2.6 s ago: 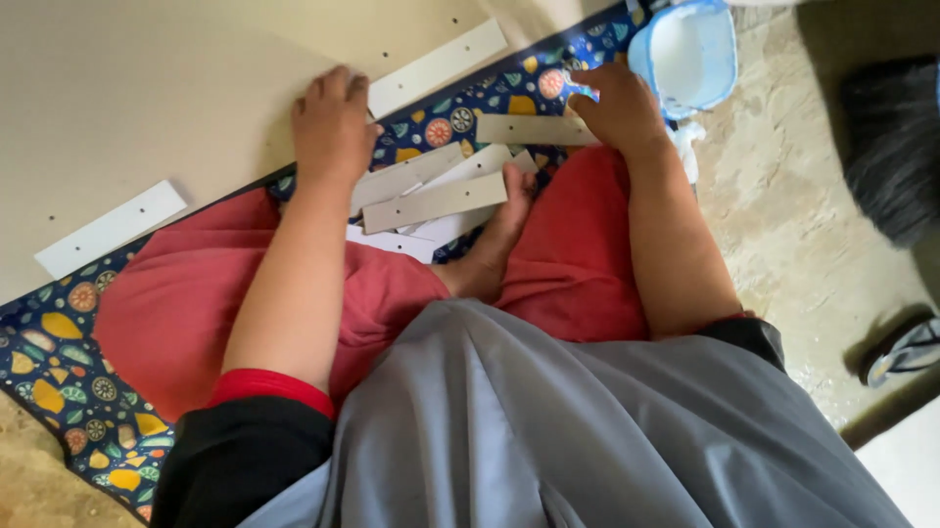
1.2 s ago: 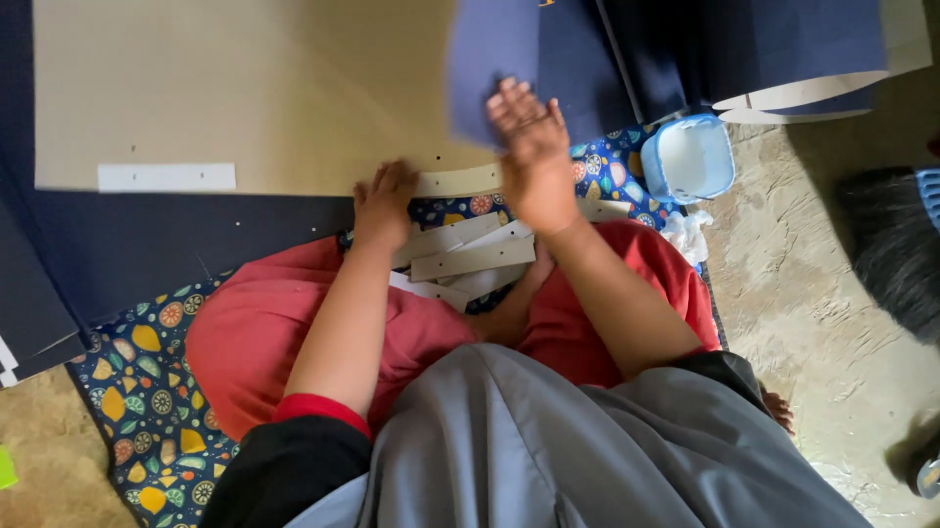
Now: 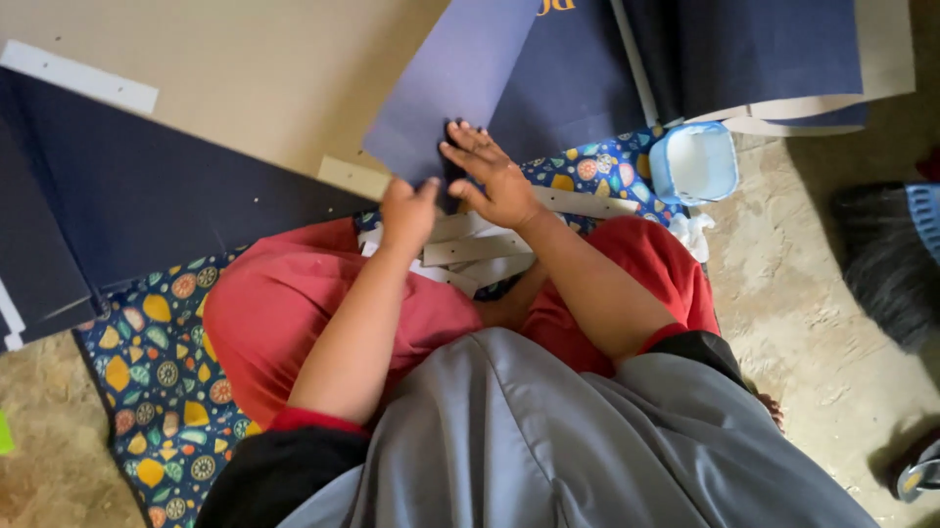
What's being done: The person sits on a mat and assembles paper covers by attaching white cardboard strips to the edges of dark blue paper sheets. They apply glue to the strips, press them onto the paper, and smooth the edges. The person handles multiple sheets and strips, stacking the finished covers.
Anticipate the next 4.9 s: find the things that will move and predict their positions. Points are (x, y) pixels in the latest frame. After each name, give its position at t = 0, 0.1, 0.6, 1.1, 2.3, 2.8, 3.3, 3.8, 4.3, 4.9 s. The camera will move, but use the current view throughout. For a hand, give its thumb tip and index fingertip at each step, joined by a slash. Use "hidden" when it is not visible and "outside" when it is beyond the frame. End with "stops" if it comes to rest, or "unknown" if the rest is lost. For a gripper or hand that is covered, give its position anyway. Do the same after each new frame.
navy POLO paper cover with tan inside: (308, 73) (311, 73) (347, 133) (365, 165) (351, 171) (367, 153) (364, 138) (380, 130) (390, 122) (388, 122)
left hand: (435, 181)/(428, 180) (416, 181)/(394, 158) (316, 198)/(246, 117) (289, 243)/(262, 199) (294, 244)/(288, 244) (339, 226)/(337, 234) (238, 229)/(254, 240) (242, 226)/(245, 227) (398, 195)/(392, 209) (356, 193)/(350, 215)
right hand: (446, 192)/(439, 146) (439, 213)/(435, 150) (401, 215)/(399, 158) (380, 229)/(378, 160) (361, 241)/(341, 215) (359, 239)/(345, 205) (512, 141)/(502, 128) (442, 170)/(445, 159) (440, 205)/(445, 180) (564, 133)/(570, 125)

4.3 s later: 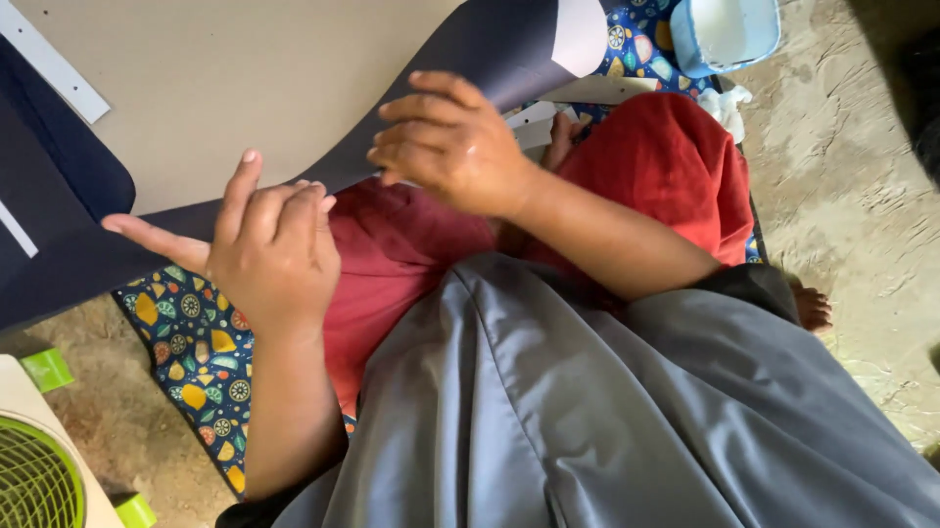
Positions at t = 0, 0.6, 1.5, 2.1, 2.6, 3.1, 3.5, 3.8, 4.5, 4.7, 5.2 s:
navy POLO paper cover with tan inside: (294, 81) (297, 77) (335, 71) outside (314, 25) outside outside outside outside (94, 26) outside
left hand: (324, 172)/(323, 188) (275, 173)/(276, 198) (309, 225)/(308, 205) (98, 79)/(69, 68) (115, 70)/(73, 102) (106, 91)/(103, 134) (108, 108)/(86, 138) (148, 122)/(117, 132) outside (42, 161)/outside (272, 68)/(228, 18)
right hand: (376, 179)/(378, 148) (537, 61)/(541, 51) (476, 127)/(466, 129) outside outside (384, 60)/(364, 12) (356, 102)/(332, 67) (372, 99)/(347, 76) (256, 210)/(227, 119) (349, 144)/(338, 105) outside

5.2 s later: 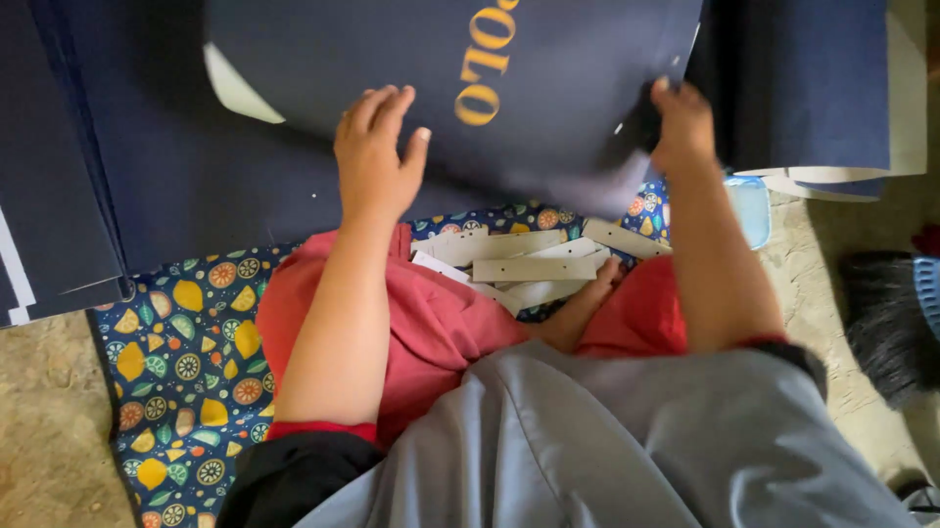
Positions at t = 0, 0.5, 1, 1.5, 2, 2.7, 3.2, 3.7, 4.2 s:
navy POLO paper cover with tan inside: (463, 73) (462, 81) (472, 75) (496, 91) (505, 101) (480, 111) (474, 120) (481, 131) (481, 126)
left hand: (420, 136)/(409, 93) (371, 106)/(335, 55) (271, 64)/(238, 59) (292, 68)/(270, 82) (270, 61)/(272, 54) (265, 82)/(269, 82) (348, 99)/(341, 63) (459, 161)/(474, 121) (460, 165)/(473, 126)
right hand: (658, 87)/(657, 83) (555, 192)/(598, 137) (632, 161)/(675, 129) (683, 138)/(696, 126) (701, 135)/(710, 122) (636, 139)/(655, 116) (525, 159)/(527, 117) (520, 166)/(523, 126) (519, 170)/(519, 132)

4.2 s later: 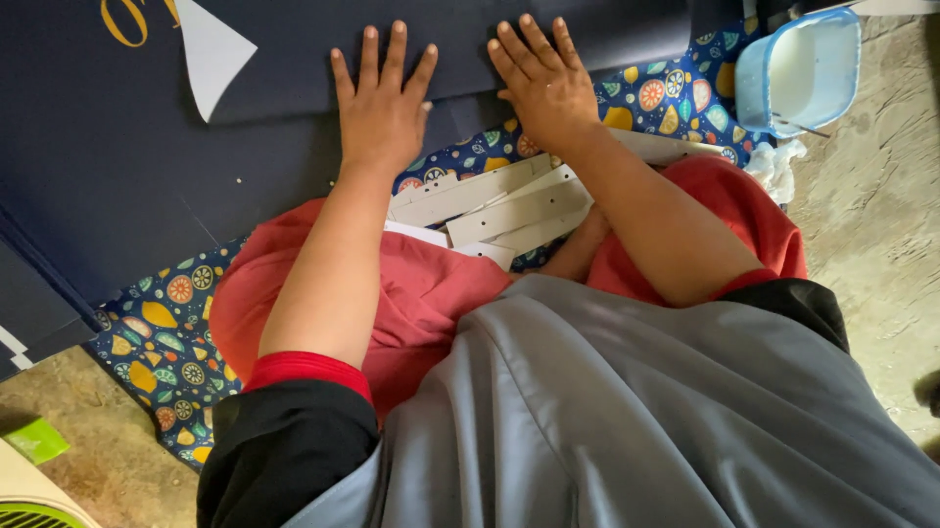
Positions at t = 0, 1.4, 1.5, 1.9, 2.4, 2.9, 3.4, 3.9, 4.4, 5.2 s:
left hand: (425, 103)/(429, 48) (442, 93)/(431, 39) (441, 93)/(430, 39) (438, 93)/(425, 37) (439, 92)/(426, 36) (448, 91)/(437, 34) (443, 92)/(430, 33) (408, 87)/(362, 39) (351, 82)/(270, 47) (335, 77)/(237, 57)
right hand: (502, 91)/(493, 39) (450, 155)/(462, 75) (451, 153)/(462, 74) (479, 135)/(503, 69) (578, 91)/(625, 51) (517, 106)/(551, 37) (495, 117)/(507, 68) (442, 141)/(439, 81) (440, 144)/(443, 84) (438, 148)/(443, 87)

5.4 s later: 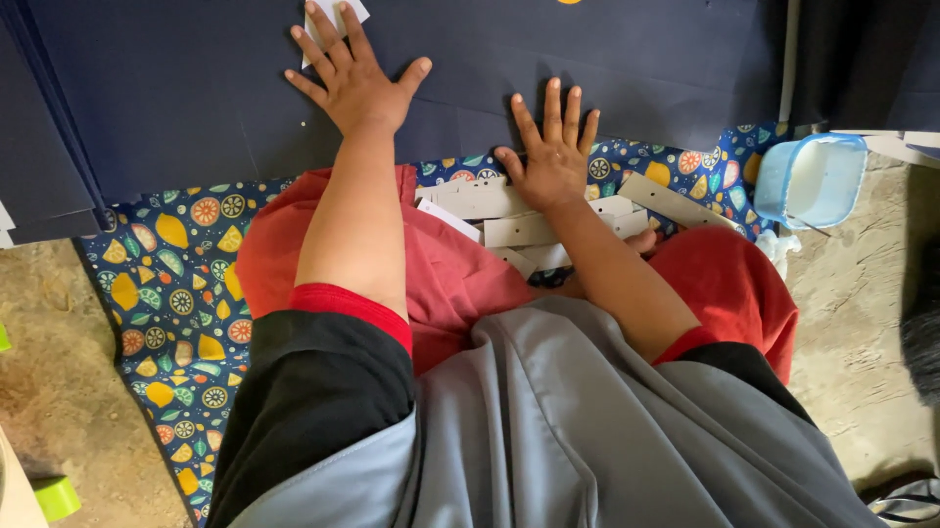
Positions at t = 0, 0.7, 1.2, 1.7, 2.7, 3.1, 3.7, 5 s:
navy POLO paper cover with tan inside: (521, 59) (522, 53) (527, 54) (545, 67) (551, 41) (555, 27) (559, 40) (351, 109)
left hand: (421, 57)/(339, 8) (418, 56)/(336, 8) (379, 36)/(302, 16) (425, 52)/(370, 3) (563, 183)/(566, 131) (556, 186)/(559, 139) (487, 70)/(469, 77) (280, 309)/(238, 248)
right hand: (497, 148)/(518, 96) (495, 145)/(514, 94) (497, 145)/(518, 93) (560, 137)/(599, 89) (710, 129)/(722, 110) (722, 99)/(737, 105) (716, 175)/(727, 187) (655, 63)/(599, 88)

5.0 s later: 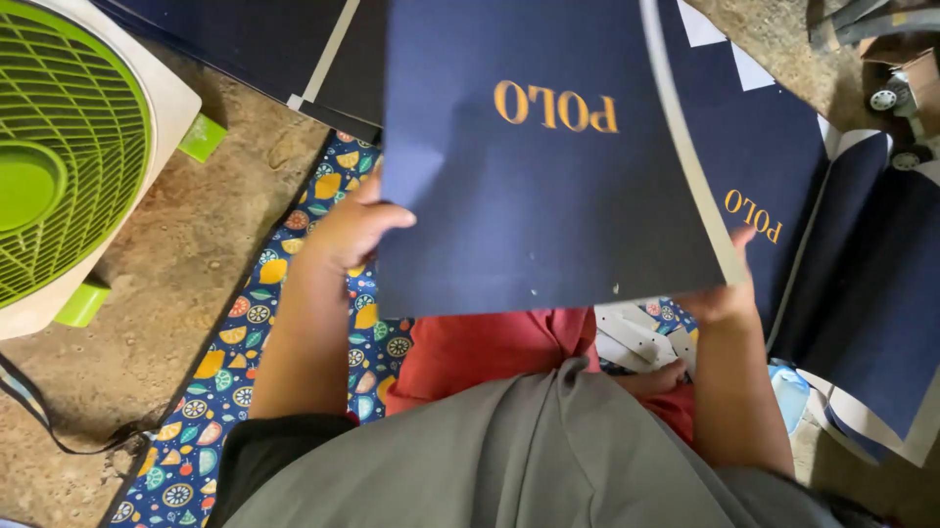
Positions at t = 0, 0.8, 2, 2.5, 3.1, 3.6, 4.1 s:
navy POLO paper cover with tan inside: (543, 139) (430, 49) (659, 134) (700, 215) (745, 213) (706, 191) (674, 168)
left hand: (413, 229)/(412, 169) (428, 158)/(406, 153) (634, 270)/(638, 263) (630, 241)/(624, 221) (633, 274)/(641, 224) (610, 216)/(611, 173) (599, 198)/(599, 188)
right hand: (731, 242)/(684, 236) (525, 152)/(539, 127) (732, 261)/(744, 243) (776, 293)/(781, 289) (671, 213)/(675, 196) (699, 223)/(692, 212) (661, 279)/(685, 270)

